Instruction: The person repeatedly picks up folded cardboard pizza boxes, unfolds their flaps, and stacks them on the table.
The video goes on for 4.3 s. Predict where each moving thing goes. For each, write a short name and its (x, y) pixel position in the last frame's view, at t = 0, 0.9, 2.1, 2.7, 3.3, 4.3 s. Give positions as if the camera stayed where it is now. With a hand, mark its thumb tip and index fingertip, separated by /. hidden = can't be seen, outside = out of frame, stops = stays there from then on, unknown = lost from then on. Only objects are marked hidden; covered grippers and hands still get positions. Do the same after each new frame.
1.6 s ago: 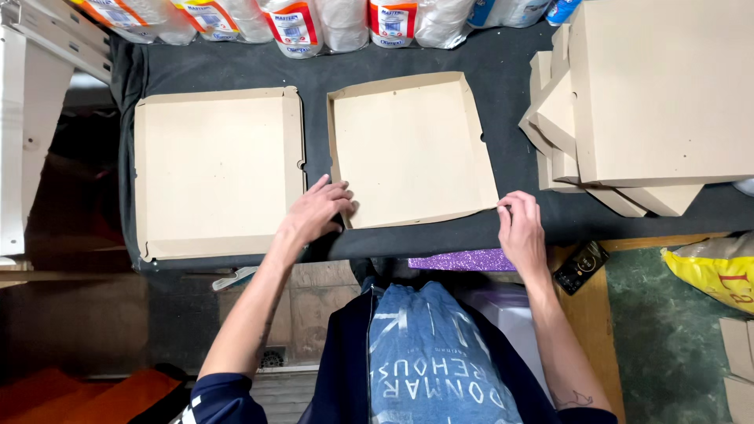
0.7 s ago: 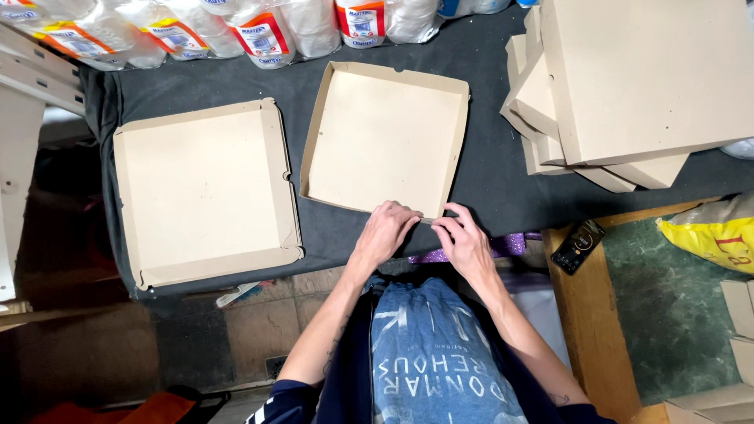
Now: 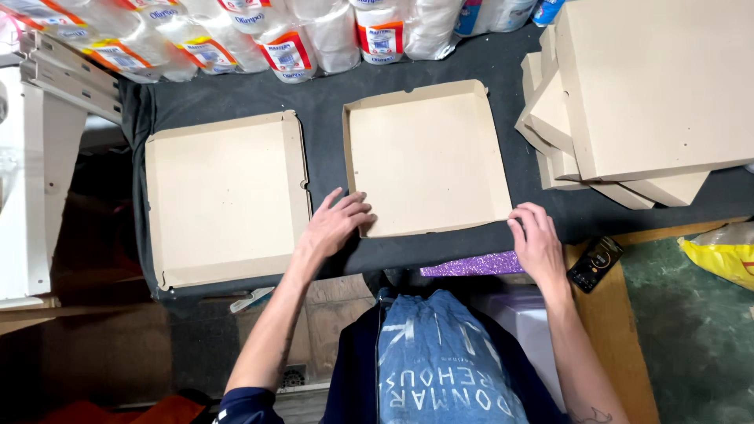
brown cardboard pizza box: (425, 160) (404, 148) (401, 151) (401, 160) (416, 165) (386, 168)
left hand: (354, 234)/(370, 218) (434, 227)/(427, 231) (427, 235)/(414, 234) (425, 245)/(417, 239) (347, 234)/(356, 226) (292, 246)/(281, 268)
right hand: (511, 221)/(512, 218) (448, 238)/(448, 234) (436, 248)/(436, 241) (463, 246)/(465, 244) (499, 233)/(496, 226) (444, 192)/(448, 167)

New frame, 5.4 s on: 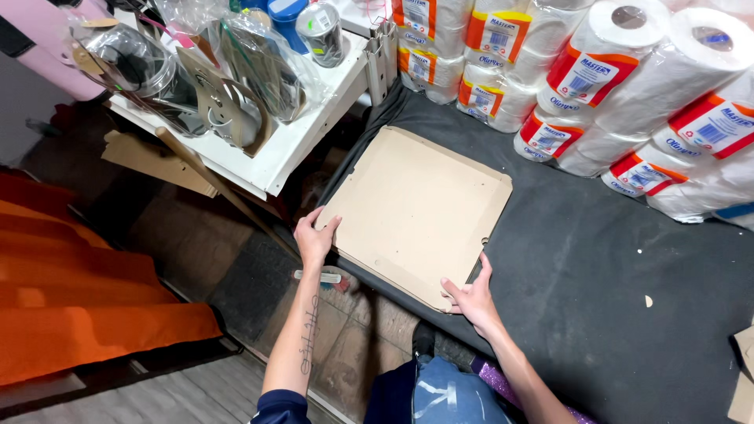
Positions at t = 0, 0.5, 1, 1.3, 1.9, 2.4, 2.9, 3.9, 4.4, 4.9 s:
brown cardboard pizza box: (416, 216) (420, 212) (431, 212) stops
brown cardboard pizza box: outside outside outside outside outside (730, 386) (618, 341) (598, 295) (598, 294) (597, 302)
left hand: (338, 219)/(322, 208) (342, 221)/(321, 208) (553, 371)/(558, 359) outside outside (626, 321)/(622, 321) (535, 290)/(546, 268) (608, 387)/(588, 376) (617, 389)/(592, 379) (510, 359)/(522, 338)
right hand: (442, 281)/(483, 257) (448, 286)/(492, 262) (703, 376)/(691, 389) outside outside outside (720, 404)/(737, 371) (632, 409)/(635, 408) (626, 403)/(623, 398) (681, 410)/(680, 409)

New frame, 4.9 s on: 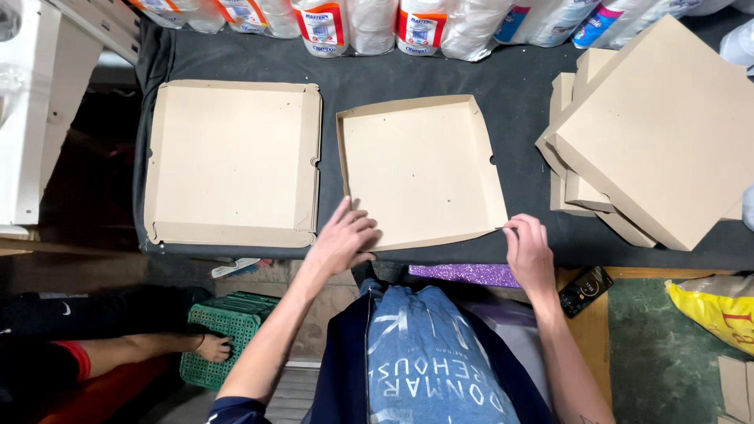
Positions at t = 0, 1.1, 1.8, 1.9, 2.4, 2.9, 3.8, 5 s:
brown cardboard pizza box: (419, 173) (423, 149) (443, 150) (441, 148) (440, 152) (443, 163) (441, 151) (430, 161)
left hand: (375, 259)/(377, 236) (442, 232)/(441, 232) (404, 237)/(395, 224) (422, 236)/(413, 230) (439, 243)/(430, 242) (384, 249)/(400, 223) (435, 243)/(428, 234) (439, 243)/(430, 245)
right hand: (507, 230)/(507, 229) (462, 244)/(463, 242) (442, 251)/(442, 246) (429, 256)/(430, 246) (449, 251)/(451, 250) (499, 258)/(498, 256) (449, 253)/(447, 250) (461, 257)/(462, 254)

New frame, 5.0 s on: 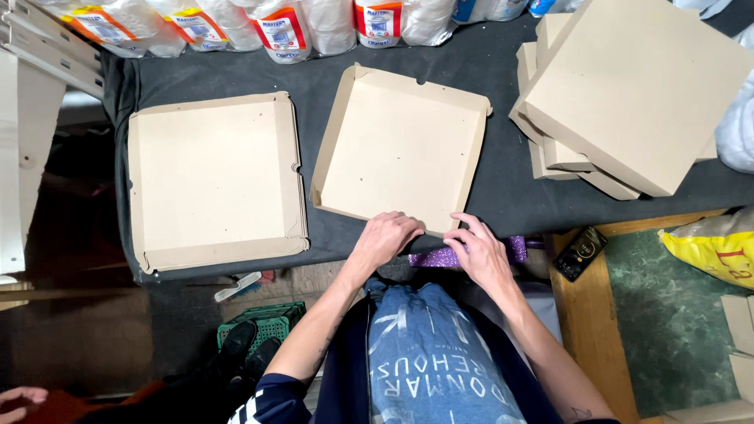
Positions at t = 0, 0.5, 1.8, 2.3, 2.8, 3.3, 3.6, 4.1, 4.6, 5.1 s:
brown cardboard pizza box: (401, 151) (400, 152) (410, 166) (372, 162) (241, 181) (209, 192) (206, 188) (214, 187) stops
brown cardboard pizza box: (636, 91) (636, 91) (636, 91) (636, 91) (636, 91) (636, 91) (636, 91) (636, 91) (642, 83) (629, 119)
left hand: (424, 231)/(416, 234) (427, 234)/(418, 235) (379, 240)/(390, 230) (273, 235)/(277, 232) (143, 242)/(108, 228) (133, 238)/(120, 234) (132, 232)/(125, 228) (252, 206)/(230, 183) (420, 200)/(418, 167) (525, 157)/(509, 158)
right hand: (447, 241)/(448, 238) (448, 243)/(449, 240) (511, 205)/(508, 191) (447, 188)/(445, 179) (324, 221)/(333, 170) (259, 229)/(283, 187) (258, 226)/(281, 187) (374, 226)/(376, 211) (675, 188)/(677, 210) (551, 235)/(567, 209)

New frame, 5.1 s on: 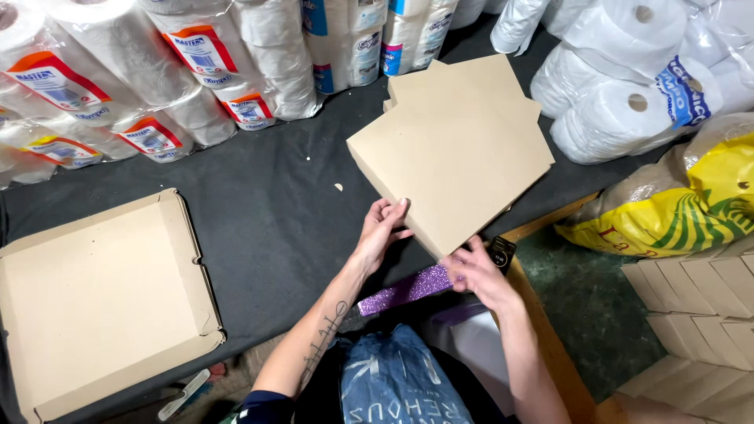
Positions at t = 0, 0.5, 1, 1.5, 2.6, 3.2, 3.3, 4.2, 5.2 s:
brown cardboard pizza box: (451, 161) (365, 228) (274, 224) (272, 240) (273, 243) (270, 254) (269, 244) (261, 230) (266, 222)
left hand: (404, 201)/(397, 201) (295, 237)/(300, 249) (215, 276)/(211, 255) (210, 262)/(209, 237) (356, 286)/(350, 290) (281, 328)/(267, 315) (301, 319)/(284, 309) (338, 283)/(338, 284) (336, 285)/(329, 286)
right hand: (444, 264)/(454, 236) (455, 223)/(445, 218) (383, 228)/(387, 203) (382, 231)/(372, 202) (375, 285)/(373, 284) (389, 249)/(385, 244) (356, 280)/(353, 275) (355, 284)/(357, 283) (347, 295)/(346, 291)

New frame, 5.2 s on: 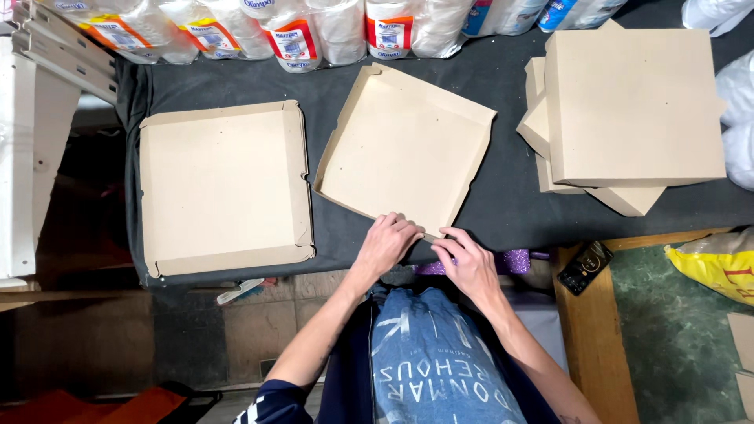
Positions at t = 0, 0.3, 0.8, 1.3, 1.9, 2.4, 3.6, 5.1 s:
brown cardboard pizza box: (405, 152) (406, 153) (421, 162) (403, 150) (398, 151) (403, 160) (358, 215) (209, 196)
left hand: (425, 236)/(417, 235) (428, 235)/(428, 235) (362, 251)/(372, 220) (390, 239)/(383, 234) (419, 238)/(416, 238) (412, 243)/(414, 238) (310, 300)/(275, 252) (145, 245)/(143, 222)
right hand: (436, 248)/(435, 244) (439, 242)/(439, 242) (498, 236)/(498, 234) (431, 262)/(430, 255) (427, 246)/(429, 246) (446, 249)/(449, 249) (439, 202)/(443, 196) (261, 254)/(277, 203)

